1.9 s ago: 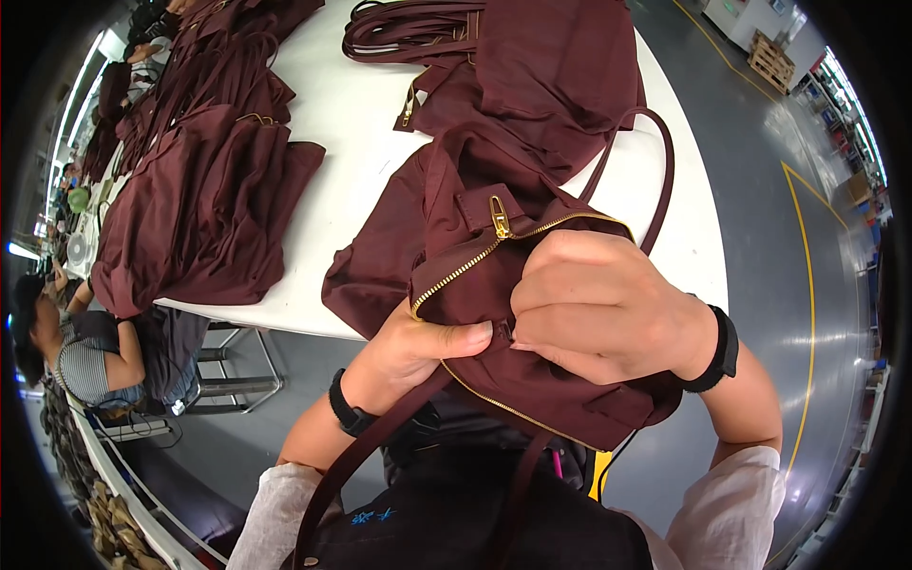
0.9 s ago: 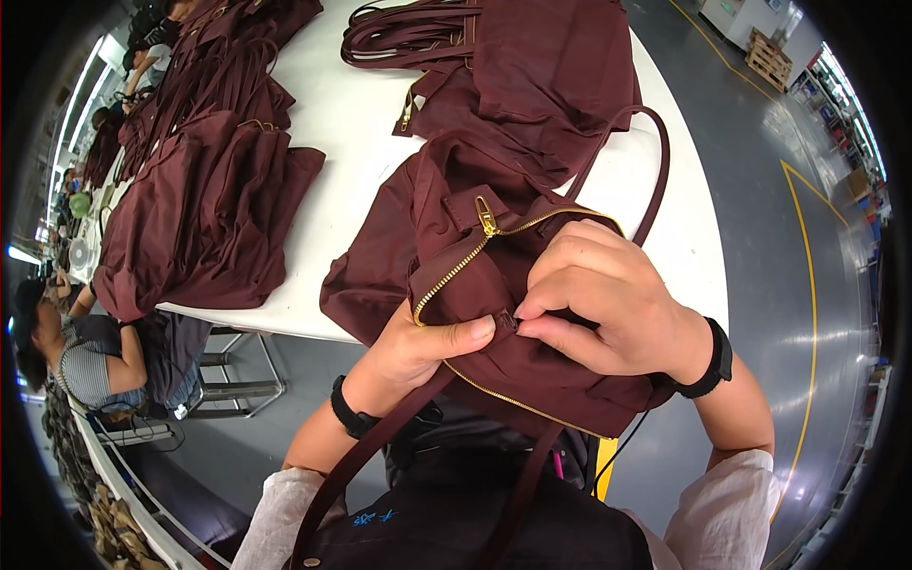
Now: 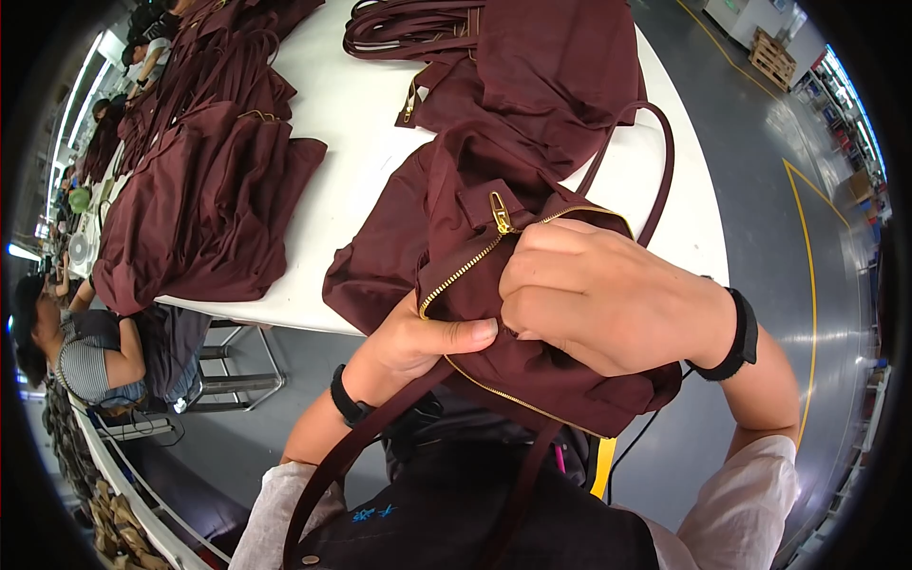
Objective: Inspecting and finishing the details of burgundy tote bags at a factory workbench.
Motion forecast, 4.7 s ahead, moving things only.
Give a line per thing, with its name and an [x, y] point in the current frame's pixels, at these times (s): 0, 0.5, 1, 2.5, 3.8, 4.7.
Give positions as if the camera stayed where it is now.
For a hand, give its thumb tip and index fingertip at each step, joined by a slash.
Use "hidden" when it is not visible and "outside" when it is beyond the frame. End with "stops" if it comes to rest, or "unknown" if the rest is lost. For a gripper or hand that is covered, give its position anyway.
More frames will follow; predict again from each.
burgundy tote bag with gold zipper: [484, 274] [485, 274] [493, 286] [477, 286] [474, 284] [484, 292]
left hand: [489, 343]/[516, 250] [491, 329]/[509, 259] [485, 361]/[523, 262] [499, 352]/[509, 269] [506, 353]/[510, 258] [502, 365]/[527, 288]
right hand: [543, 333]/[535, 327] [532, 336]/[547, 321] [546, 365]/[533, 352] [542, 345]/[547, 340] [544, 342]/[551, 331] [531, 370]/[530, 355]

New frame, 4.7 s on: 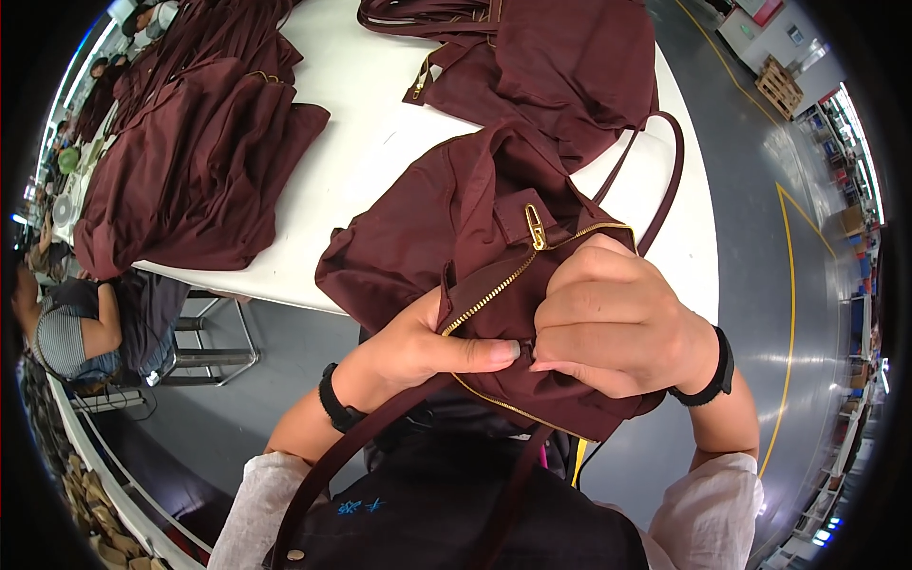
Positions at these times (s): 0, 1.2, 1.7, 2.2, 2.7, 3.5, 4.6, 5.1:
right hand: [543, 363]/[546, 346] [544, 351]/[552, 337] [545, 354]/[561, 340] [551, 345]/[566, 339] [560, 345]/[574, 337] [555, 353]/[568, 341] [550, 355]/[559, 342] [544, 350]/[553, 338]

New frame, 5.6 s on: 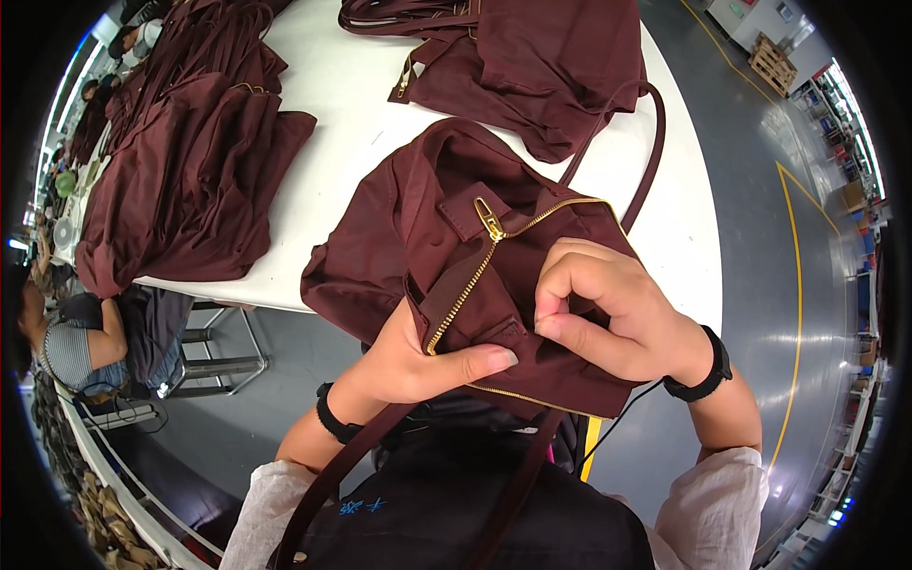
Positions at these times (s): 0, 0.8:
left hand: [501, 365]/[496, 257] [520, 344]/[514, 285]

